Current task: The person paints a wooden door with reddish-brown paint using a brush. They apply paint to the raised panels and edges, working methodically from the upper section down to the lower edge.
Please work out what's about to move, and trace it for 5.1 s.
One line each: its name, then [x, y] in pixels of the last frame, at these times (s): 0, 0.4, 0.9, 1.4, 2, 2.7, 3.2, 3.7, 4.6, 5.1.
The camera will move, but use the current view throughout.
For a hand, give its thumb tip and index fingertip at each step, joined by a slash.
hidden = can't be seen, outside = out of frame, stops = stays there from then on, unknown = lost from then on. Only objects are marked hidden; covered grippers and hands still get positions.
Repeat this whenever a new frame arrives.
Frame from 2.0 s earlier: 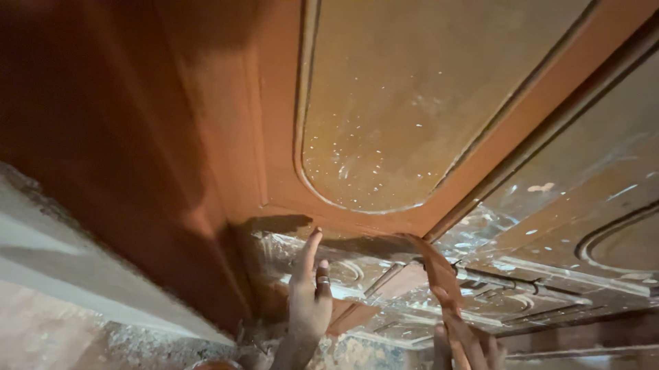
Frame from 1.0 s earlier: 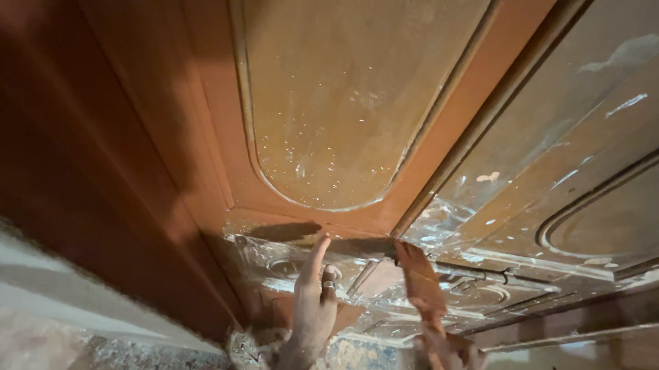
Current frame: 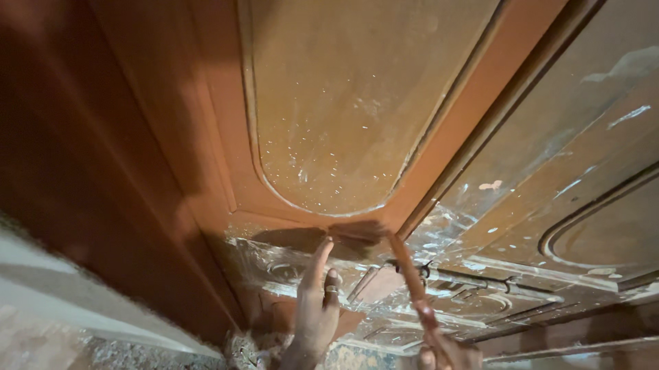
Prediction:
paint-covered flat brush: [416, 290] [400, 308] [393, 295] [399, 295] [393, 300] [422, 293] [420, 294] [420, 291] [401, 305] [410, 300]
left hand: [331, 286]/[328, 241] [342, 274]/[338, 244] [341, 273]/[337, 243] [363, 273]/[362, 240] [360, 280]/[361, 245] [363, 279]/[365, 245] [362, 281]/[363, 245] [360, 283]/[359, 250] [357, 284]/[357, 250] [355, 282]/[355, 249]
right hand: [422, 331]/[438, 315] [399, 341]/[414, 327] [384, 337]/[396, 324] [392, 331]/[404, 318] [393, 336]/[399, 321] [419, 337]/[424, 326] [413, 334]/[420, 323] [411, 335]/[410, 336] [413, 330]/[411, 321] [420, 330]/[418, 321]

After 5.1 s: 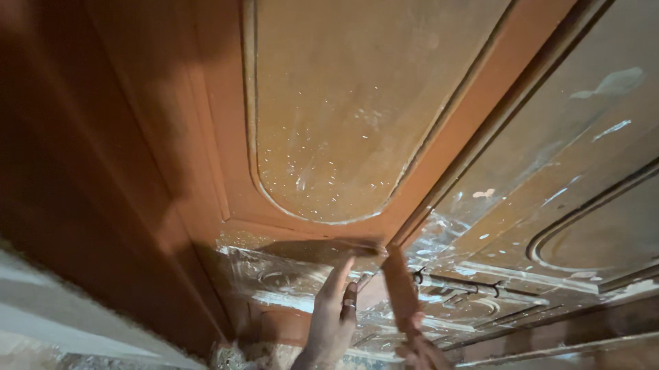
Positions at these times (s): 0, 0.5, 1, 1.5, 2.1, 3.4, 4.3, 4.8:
paint-covered flat brush: [405, 305] [416, 304] [422, 301] [424, 293] [412, 295] [400, 289] [398, 294] [403, 298]
right hand: [415, 335]/[413, 326] [433, 336]/[431, 327] [425, 334]/[424, 325] [425, 326]/[425, 317] [432, 331]/[428, 323] [428, 316]/[428, 307] [422, 319]/[421, 308] [423, 323]/[425, 315]

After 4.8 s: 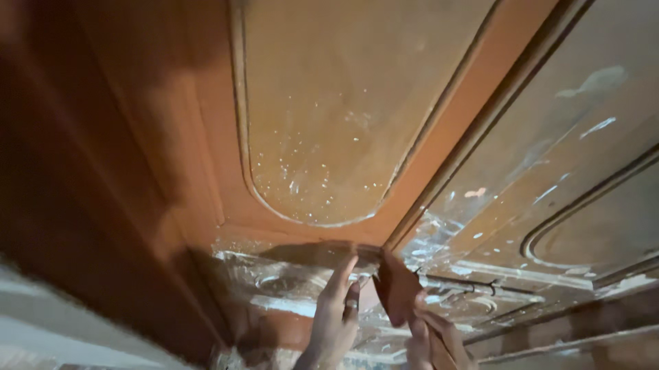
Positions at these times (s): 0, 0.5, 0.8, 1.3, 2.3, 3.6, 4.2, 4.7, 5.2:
paint-covered flat brush: [402, 297] [383, 308] [392, 288] [392, 278] [385, 293] [432, 286] [418, 271] [418, 264] [425, 268]
left hand: [355, 288]/[353, 256] [346, 288]/[342, 256] [349, 293]/[343, 259] [348, 300]/[343, 258] [339, 282]/[334, 251] [357, 289]/[355, 255] [371, 276]/[370, 239] [380, 259]/[378, 224] [387, 251]/[387, 211]
right hand: [422, 322]/[424, 314] [396, 323]/[395, 314] [403, 335]/[401, 321] [405, 321]/[400, 310] [387, 317]/[381, 319] [423, 333]/[420, 319] [420, 321]/[421, 308] [428, 316]/[430, 301] [448, 319]/[452, 303]

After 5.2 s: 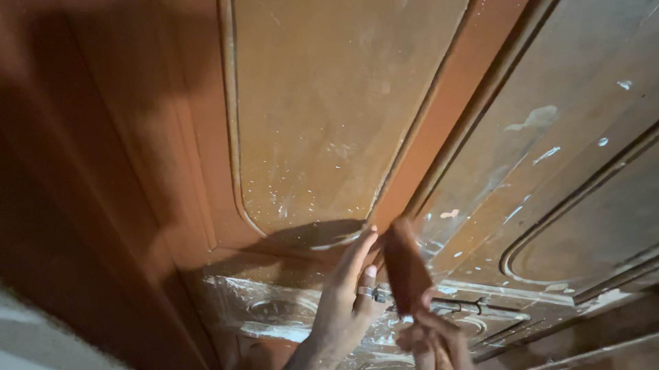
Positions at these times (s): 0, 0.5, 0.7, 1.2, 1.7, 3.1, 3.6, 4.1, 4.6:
paint-covered flat brush: [411, 286] [408, 291] [459, 261] [476, 234] [460, 232] [502, 222] [555, 172] [569, 160] [543, 170]
left hand: [372, 269]/[371, 231] [378, 262]/[377, 222] [381, 258]/[380, 217] [392, 247]/[391, 201] [398, 242]/[403, 188] [434, 199]/[443, 138] [445, 187]/[456, 120] [448, 183]/[465, 110] [457, 165]/[483, 82]
right hand: [433, 335]/[437, 319] [430, 334]/[431, 315] [459, 311]/[470, 305] [489, 304]/[486, 289] [487, 296]/[483, 279] [558, 258]/[533, 248] [587, 247]/[562, 226] [606, 224]/[586, 206] [606, 184]/[576, 165]

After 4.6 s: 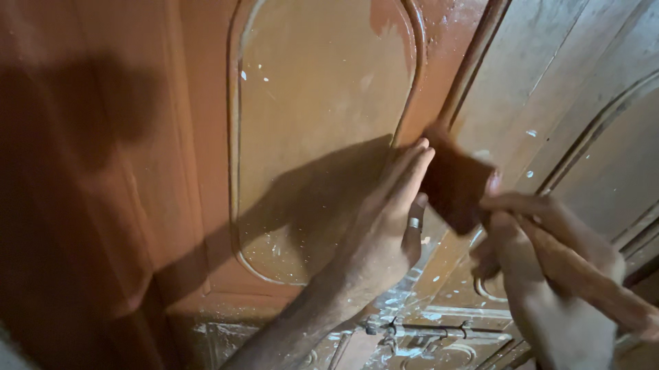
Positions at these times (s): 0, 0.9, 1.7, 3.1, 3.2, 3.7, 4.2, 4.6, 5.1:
paint-covered flat brush: [476, 200] [508, 164] [555, 101] [652, 60] [630, 69] [577, 149] [556, 192] [598, 200] [575, 211]
left hand: [417, 200]/[427, 140] [410, 196]/[429, 109] [431, 154]/[459, 62] [448, 170]/[478, 80] [447, 171]/[476, 91] [421, 204]/[453, 118] [454, 195]/[457, 124] [459, 207]/[455, 131] [445, 202]/[442, 131]
right hand: [515, 208]/[497, 196] [573, 176]/[555, 165] [616, 95]/[594, 87] outside outside outside/[618, 199] [652, 252]/[622, 234] outside [620, 275]/[620, 255]

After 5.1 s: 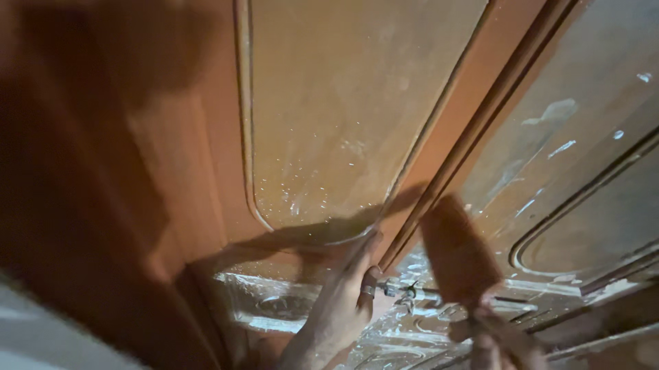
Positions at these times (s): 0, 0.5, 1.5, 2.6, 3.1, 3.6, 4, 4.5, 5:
paint-covered flat brush: [470, 276] [405, 310] [386, 319] [390, 345] [393, 345] [389, 334] [379, 342] [376, 336] [364, 333]
left hand: [373, 276]/[376, 232] [356, 289]/[356, 256] [331, 299]/[329, 266] [324, 309]/[322, 279] [327, 314]/[330, 283] [332, 311]/[331, 284] [329, 312]/[329, 282] [331, 308]/[329, 282] [327, 306]/[327, 280]
right hand: [481, 324]/[485, 312] [400, 346]/[402, 334] [371, 361]/[372, 348] [364, 351]/[362, 348] [366, 354]/[363, 351] [365, 359]/[363, 354] [359, 362]/[356, 358] [357, 359]/[353, 355] [348, 354]/[343, 351]

